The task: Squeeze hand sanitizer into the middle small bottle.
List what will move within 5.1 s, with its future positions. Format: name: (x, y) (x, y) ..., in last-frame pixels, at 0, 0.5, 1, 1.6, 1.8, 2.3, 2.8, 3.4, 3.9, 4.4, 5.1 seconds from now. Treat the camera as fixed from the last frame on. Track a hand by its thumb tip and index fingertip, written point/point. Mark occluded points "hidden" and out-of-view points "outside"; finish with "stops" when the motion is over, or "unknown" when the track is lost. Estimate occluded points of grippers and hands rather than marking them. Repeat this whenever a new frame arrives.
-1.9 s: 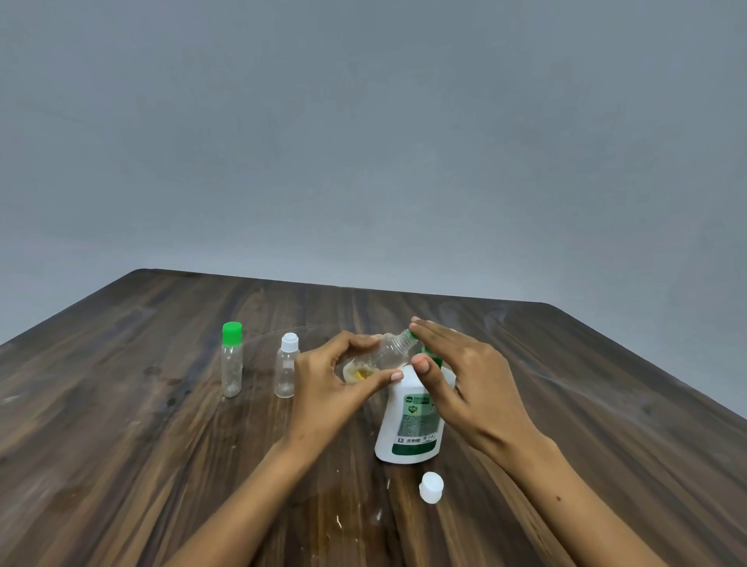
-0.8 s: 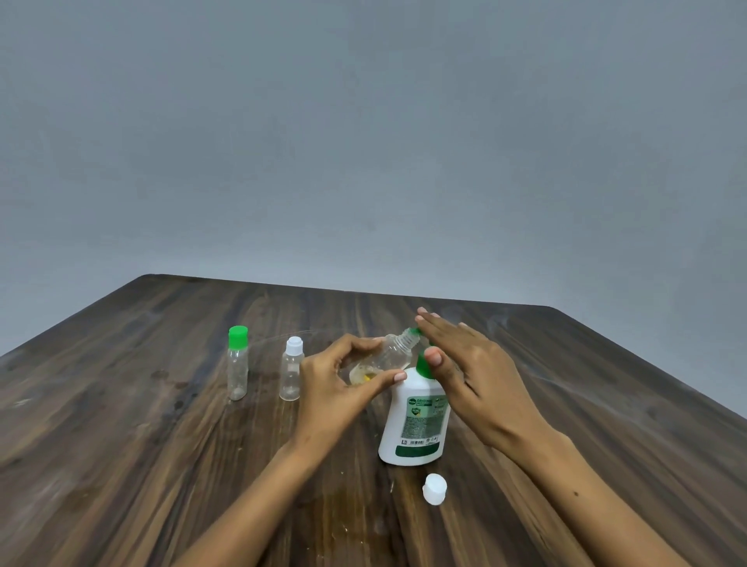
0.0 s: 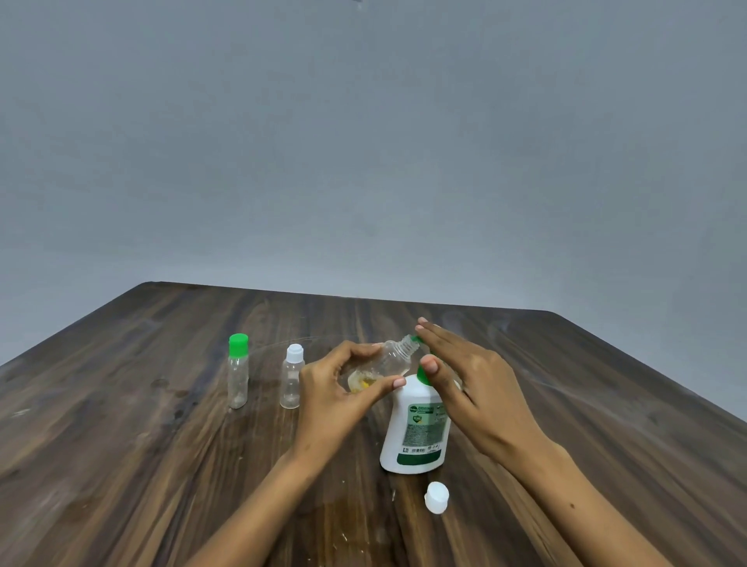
right hand: (428, 354)/(410, 325) (430, 349)/(409, 325) (422, 355)/(407, 329) (424, 361)/(410, 324) (419, 365)/(409, 328) (412, 362)/(406, 329) (422, 359)/(408, 324) (416, 360)/(404, 327) stops

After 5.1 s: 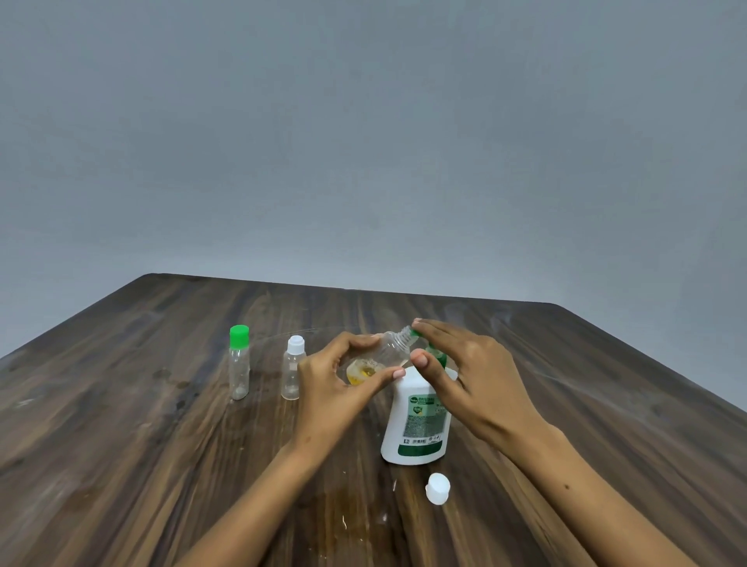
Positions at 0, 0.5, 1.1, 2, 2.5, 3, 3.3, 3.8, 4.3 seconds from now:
right hand: (416, 348)/(406, 323) (425, 341)/(409, 322) (423, 346)/(409, 321) (418, 352)/(408, 324) (429, 339)/(410, 322) (427, 339)/(412, 318) (420, 342)/(408, 323) (430, 338)/(410, 317) (422, 349)/(409, 317)

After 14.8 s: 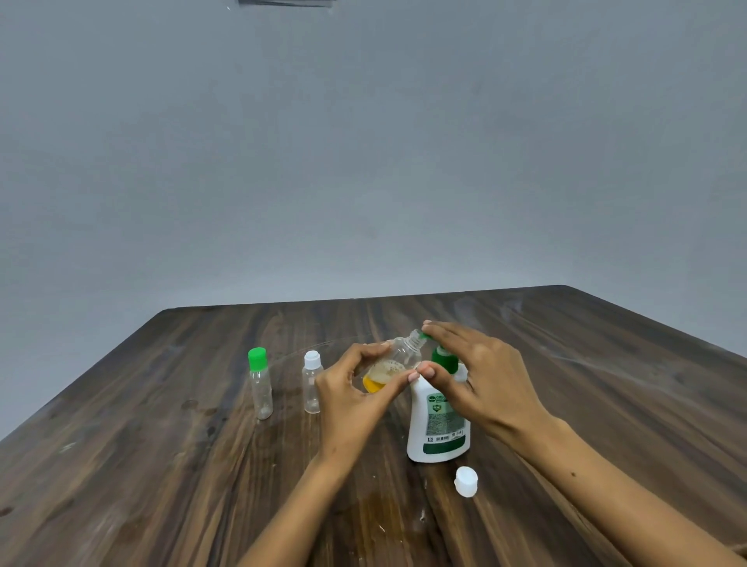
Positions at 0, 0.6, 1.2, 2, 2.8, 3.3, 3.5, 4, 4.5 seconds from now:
left hand: (416, 371)/(395, 347) (418, 374)/(394, 349) (416, 372)/(394, 348) (417, 375)/(387, 328) (417, 373)/(395, 339) stops
right hand: (418, 355)/(416, 330) (424, 347)/(417, 319) (419, 351)/(419, 331) (421, 344)/(418, 329) (439, 334)/(418, 317) (430, 344)/(416, 326) (437, 339)/(416, 319) (419, 360)/(417, 328) (422, 354)/(419, 328)

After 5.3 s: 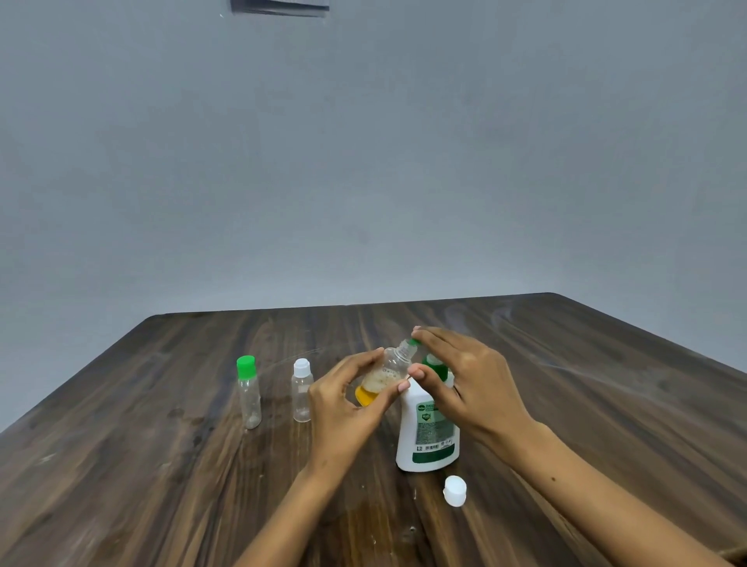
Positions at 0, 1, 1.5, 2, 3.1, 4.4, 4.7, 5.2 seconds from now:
right hand: (409, 353)/(412, 336) (405, 361)/(410, 340) (407, 357)/(411, 335) (403, 356)/(408, 337) (405, 363)/(411, 337) (404, 360)/(412, 338) (399, 365)/(410, 342) (409, 358)/(414, 335)

